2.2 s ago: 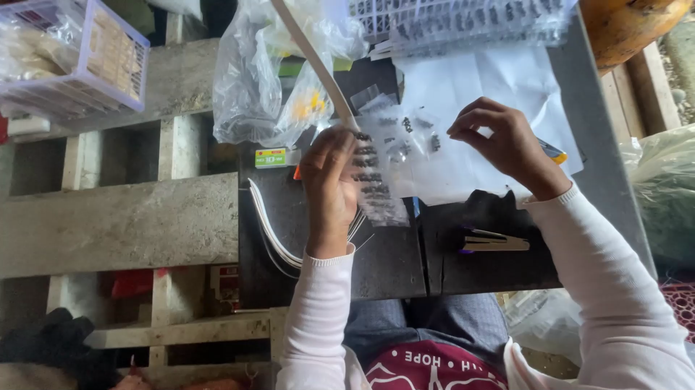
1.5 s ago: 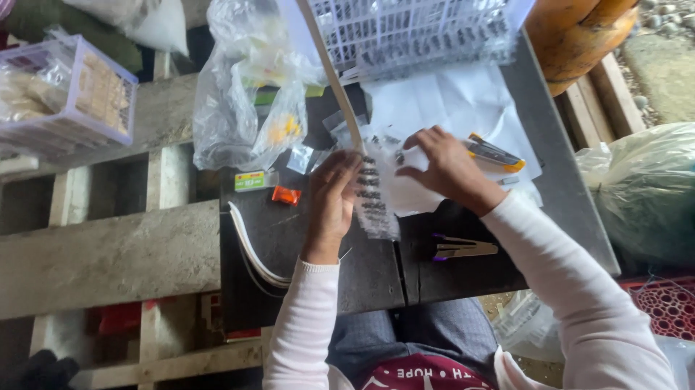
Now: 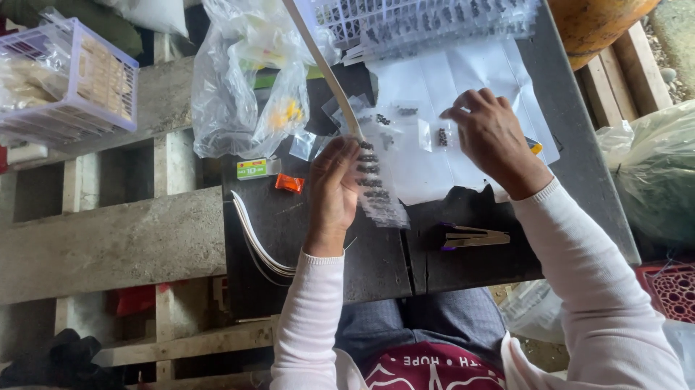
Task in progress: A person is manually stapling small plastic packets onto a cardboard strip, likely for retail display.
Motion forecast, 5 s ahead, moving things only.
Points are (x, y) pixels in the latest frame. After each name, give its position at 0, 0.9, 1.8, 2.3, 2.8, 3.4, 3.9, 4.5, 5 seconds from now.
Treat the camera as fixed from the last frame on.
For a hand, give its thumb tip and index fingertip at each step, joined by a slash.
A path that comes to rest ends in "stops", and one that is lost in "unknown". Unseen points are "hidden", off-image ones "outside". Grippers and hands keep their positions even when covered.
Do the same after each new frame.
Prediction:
cardboard strip with stapled packets: (356, 132) (422, 150) (418, 146) (405, 144) (413, 141) (412, 138) (405, 144) stops
small clear packet of dark bits: (437, 136) hidden (445, 137) (451, 130) (421, 143) (419, 144) (410, 154) stops
left hand: (353, 141)/(355, 140) (424, 174)/(425, 169) (424, 156)/(427, 151) (400, 159)/(404, 152) (408, 163)/(412, 154) (399, 157)/(410, 151) (406, 157)/(406, 150) (397, 158)/(400, 150) (396, 158)/(399, 149)
right hand: (461, 121)/(445, 121) (441, 143)/(432, 137) (444, 128)/(440, 124) (454, 125)/(456, 131) (420, 139)/(423, 132) (415, 141)/(419, 134) (406, 149)/(406, 140) (417, 143)/(419, 146) (415, 149)/(415, 149)

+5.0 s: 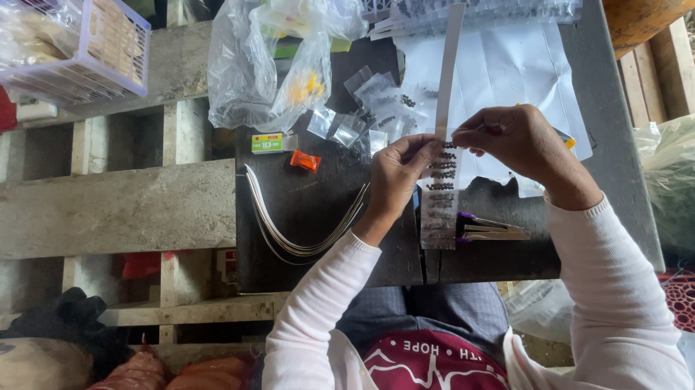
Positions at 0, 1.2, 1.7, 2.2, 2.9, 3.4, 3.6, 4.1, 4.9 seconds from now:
cardboard strip with stapled packets: (441, 134) (439, 133) (438, 134) (440, 134) (439, 134) (437, 134) (443, 138) (449, 145) (440, 155)
yellow and black stapler: (565, 140) (565, 140) (565, 140) (553, 136) (537, 131) (533, 109) (506, 112) (473, 147) (457, 148)
right hand: (457, 140)/(456, 140) (450, 136)/(451, 133) (464, 123)/(458, 129) (464, 136)/(463, 142) (516, 130)/(536, 91) (517, 110)/(521, 88) (498, 140)/(483, 105) (457, 164)/(447, 135) (438, 158)/(442, 140)

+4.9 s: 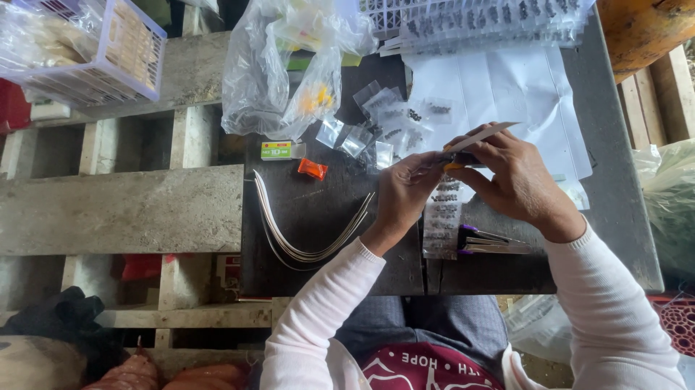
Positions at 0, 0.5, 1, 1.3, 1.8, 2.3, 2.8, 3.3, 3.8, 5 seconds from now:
cardboard strip with stapled packets: (445, 168) (454, 173) (461, 176) (449, 158) (479, 215) (480, 192) (471, 184) (470, 175) (447, 154) (460, 153)
yellow and black stapler: (463, 161) (478, 161) (485, 162) (510, 154) (555, 139) stops
small clear packet of dark bits: (439, 110) (439, 110) (439, 110) (439, 110) (439, 110) (456, 104) (467, 114) (480, 125) (496, 139) (464, 156)
left hand: (448, 163)/(443, 153) (457, 165)/(451, 155) (460, 165)/(458, 158) (450, 167)/(448, 158) (487, 220)/(490, 207) (485, 204)/(483, 190) (474, 192)/(473, 181) (473, 185)/(471, 174) (446, 168)/(447, 159) (460, 170)/(456, 158)
right hand: (444, 171)/(448, 153) (452, 170)/(457, 159) (460, 167)/(473, 167) (489, 177)/(479, 143) (467, 135)/(469, 107) (467, 106)/(471, 101) (492, 145)/(485, 138) (478, 163)/(468, 155) (492, 132)/(494, 128) (458, 150)/(459, 143)

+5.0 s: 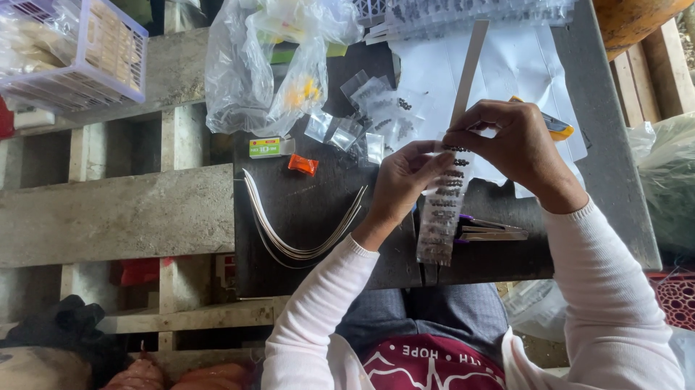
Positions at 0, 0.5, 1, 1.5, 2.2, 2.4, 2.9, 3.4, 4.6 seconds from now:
cardboard strip with stapled packets: (452, 141) (445, 144) (429, 140) (431, 142) (440, 141) (443, 144) (439, 142) (437, 146) (437, 149)
small clear packet of dark bits: (456, 144) (449, 147) (436, 140) (437, 142) (445, 144) (448, 142) (443, 145) stops
left hand: (452, 159)/(448, 146) (446, 154)/(443, 147) (425, 150)/(426, 141) (437, 142)/(432, 138) (434, 142)/(434, 141) (429, 140)/(433, 143) (439, 143)/(437, 141) (444, 148)/(439, 144) (435, 151)/(436, 144)
right hand: (450, 138)/(450, 130) (442, 143)/(443, 137) (464, 137)/(454, 135) (445, 145)/(441, 133) (440, 132)/(439, 137) (445, 129)/(443, 136) (440, 134)/(442, 136) (437, 137)/(440, 135) (460, 147)/(459, 147)

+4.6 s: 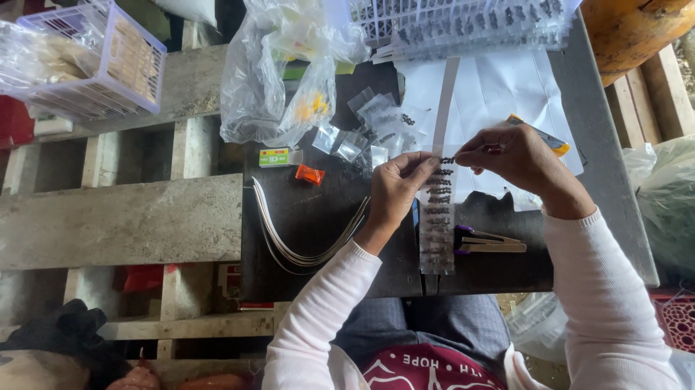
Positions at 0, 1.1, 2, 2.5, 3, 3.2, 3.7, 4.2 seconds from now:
cardboard strip with stapled packets: (438, 160) (444, 166) (450, 168) (442, 165) (445, 171) (445, 172) (443, 178) (441, 178)
yellow and black stapler: (542, 138) (545, 124) (553, 113) (483, 147) (473, 160) (473, 163) (466, 158) (459, 157)
left hand: (435, 163)/(437, 156) (450, 160)/(442, 158) (454, 164)/(448, 160) (444, 164)/(442, 158) (445, 170)/(446, 160) (446, 171)/(445, 159) (445, 172)/(444, 159) (441, 167)/(439, 158)
right hand: (459, 160)/(459, 159) (515, 135)/(531, 124) (513, 127)/(509, 105) (459, 167)/(460, 134) (456, 181)/(452, 150) (451, 183)/(444, 153) (450, 178)/(445, 155) (437, 176)/(438, 152)

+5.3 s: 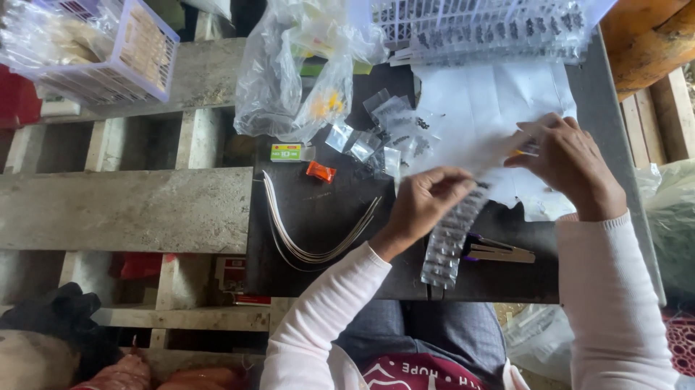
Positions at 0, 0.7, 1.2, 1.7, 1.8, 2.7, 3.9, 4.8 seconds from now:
cardboard strip with stapled packets: (476, 184) (486, 200) (500, 205) (487, 193) (479, 178) (476, 192) (467, 182) (469, 179)
small clear packet of dark bits: (433, 118) (433, 118) (439, 121) (475, 137) (481, 135) hidden (491, 155) (475, 166)
left hand: (469, 189)/(470, 180) (483, 205)/(485, 194) (495, 210)/(497, 199) (486, 195)/(487, 187) (466, 185)/(470, 179) (464, 194)/(474, 189) (465, 176)/(465, 170) (465, 179)/(465, 172)
right hand: (509, 169)/(520, 134) (436, 128)/(435, 109) (449, 130)/(457, 125) (496, 130)/(498, 120) (505, 128)/(507, 113) (511, 180)/(489, 172) (495, 150)/(496, 151) (476, 160)/(479, 159)

